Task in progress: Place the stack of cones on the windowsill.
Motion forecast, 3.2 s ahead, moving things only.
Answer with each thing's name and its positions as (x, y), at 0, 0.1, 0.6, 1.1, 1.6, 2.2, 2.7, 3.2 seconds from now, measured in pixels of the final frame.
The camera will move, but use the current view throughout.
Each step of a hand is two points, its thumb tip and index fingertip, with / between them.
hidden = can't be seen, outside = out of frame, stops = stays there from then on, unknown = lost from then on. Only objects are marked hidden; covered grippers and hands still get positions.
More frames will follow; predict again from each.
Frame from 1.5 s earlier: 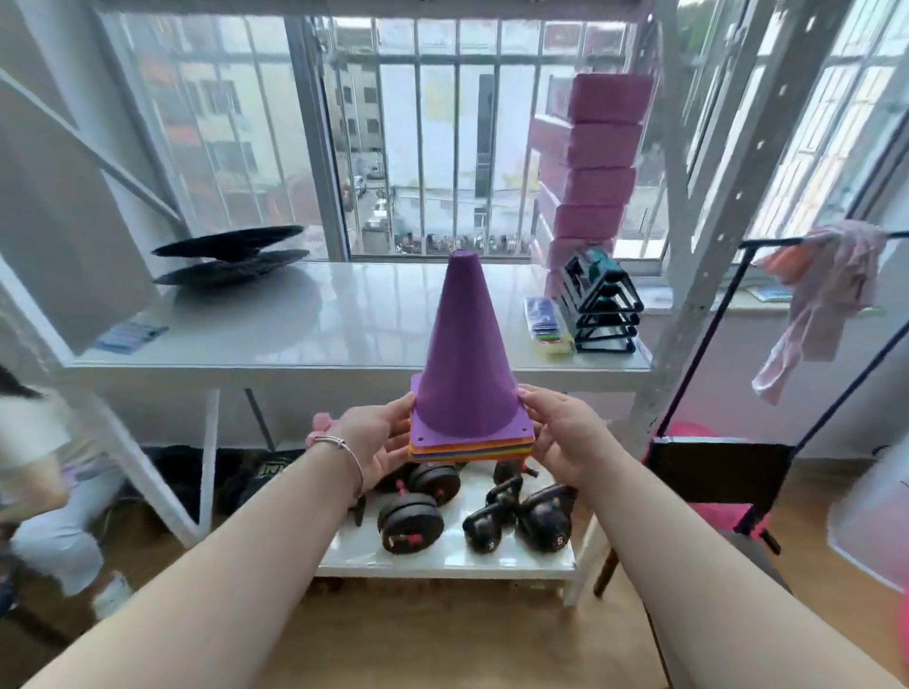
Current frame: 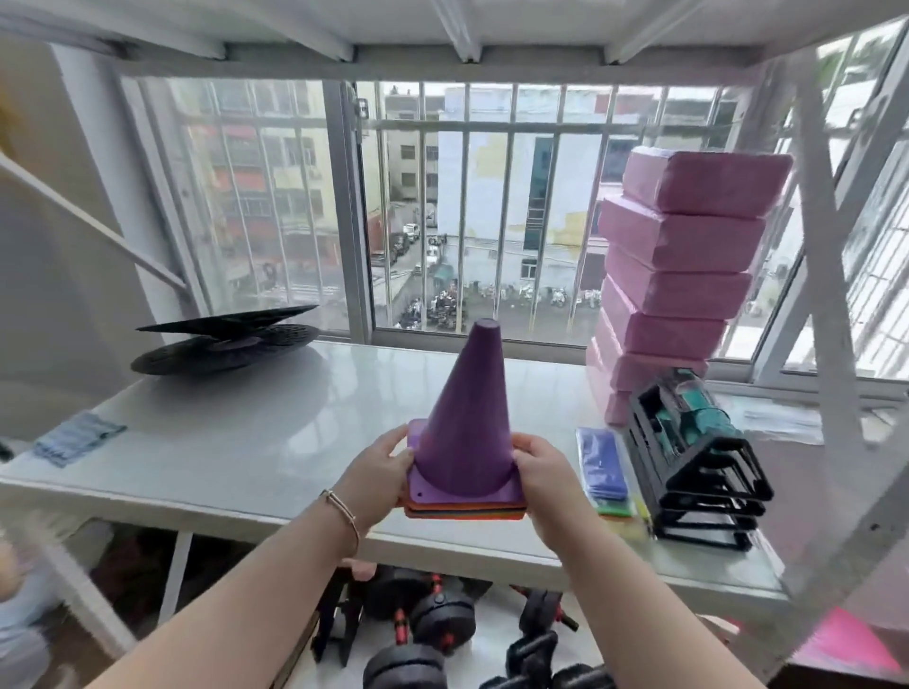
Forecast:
stack of cones with purple top: (470, 429) (469, 430) (463, 393) (471, 372) (472, 363) (497, 353) (500, 346) (500, 344)
left hand: (411, 449)/(433, 425) (414, 453)/(441, 427) (425, 421)/(439, 416) (438, 397)/(448, 389) (447, 402)/(450, 389) (478, 391)/(474, 374) (482, 382)/(476, 367) (483, 379)/(476, 368)
right hand: (509, 462)/(485, 450) (510, 460)/(488, 447) (499, 425)/(484, 422) (487, 412)/(485, 404) (490, 403)/(485, 396) (512, 394)/(510, 385) (518, 385)/(513, 377) (519, 386)/(517, 382)

